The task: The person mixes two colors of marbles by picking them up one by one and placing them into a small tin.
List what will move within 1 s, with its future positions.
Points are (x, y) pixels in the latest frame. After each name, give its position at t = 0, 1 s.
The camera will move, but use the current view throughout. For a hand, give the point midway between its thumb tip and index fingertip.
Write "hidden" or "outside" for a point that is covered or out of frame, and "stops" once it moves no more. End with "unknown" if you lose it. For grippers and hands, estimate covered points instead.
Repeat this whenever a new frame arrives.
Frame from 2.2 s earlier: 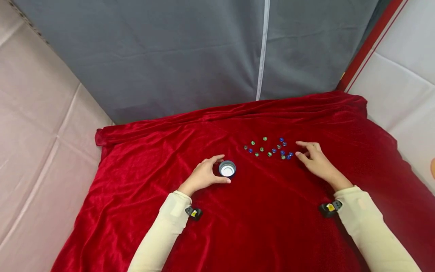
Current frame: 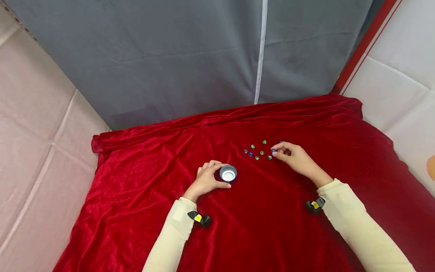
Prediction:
blue marble: (273, 151) (232, 170)
right hand: (273, 153) (231, 172)

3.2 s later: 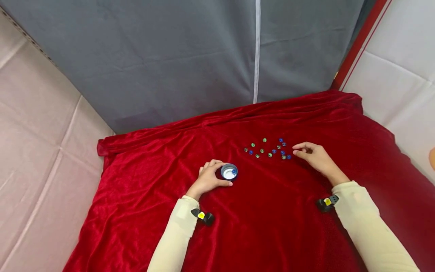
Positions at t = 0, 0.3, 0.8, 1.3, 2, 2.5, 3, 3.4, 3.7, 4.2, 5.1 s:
blue marble: (289, 157) (289, 157) (289, 157) (289, 157) (289, 157) (289, 156) (289, 156) (282, 155) (274, 153) (256, 156) (231, 169)
right hand: (295, 150) (295, 153) (294, 157) (293, 159) (291, 159) (291, 157) (290, 157) (284, 156) (276, 155) (257, 159) (232, 171)

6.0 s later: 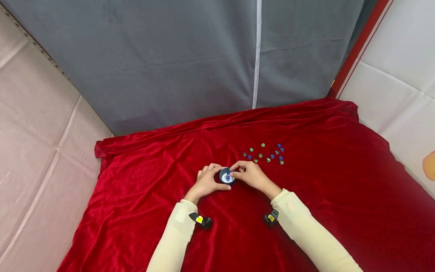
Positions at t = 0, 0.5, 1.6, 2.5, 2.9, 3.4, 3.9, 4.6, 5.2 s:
green marble: (281, 162) (281, 162) hidden hidden hidden (282, 162) (281, 161) (264, 159) (239, 165)
right hand: (230, 174) (239, 169) (274, 159) (282, 161) (282, 163) (283, 163) (282, 162) (264, 160) (238, 166)

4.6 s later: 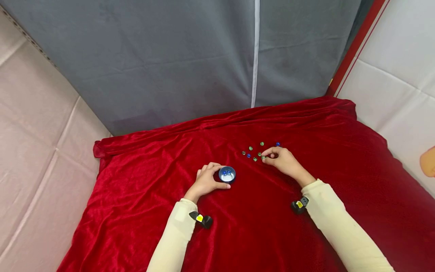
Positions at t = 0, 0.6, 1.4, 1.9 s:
green marble: (263, 158) (238, 163) (229, 170) (226, 178)
right hand: (263, 159) (237, 165) (227, 172) (229, 171)

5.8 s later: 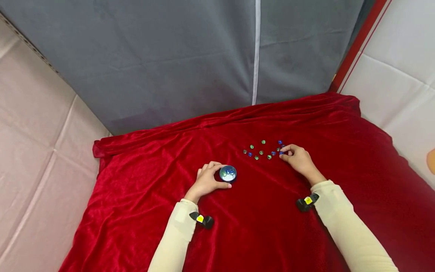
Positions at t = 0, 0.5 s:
blue marble: (281, 153) (273, 153)
right hand: (282, 154) (274, 154)

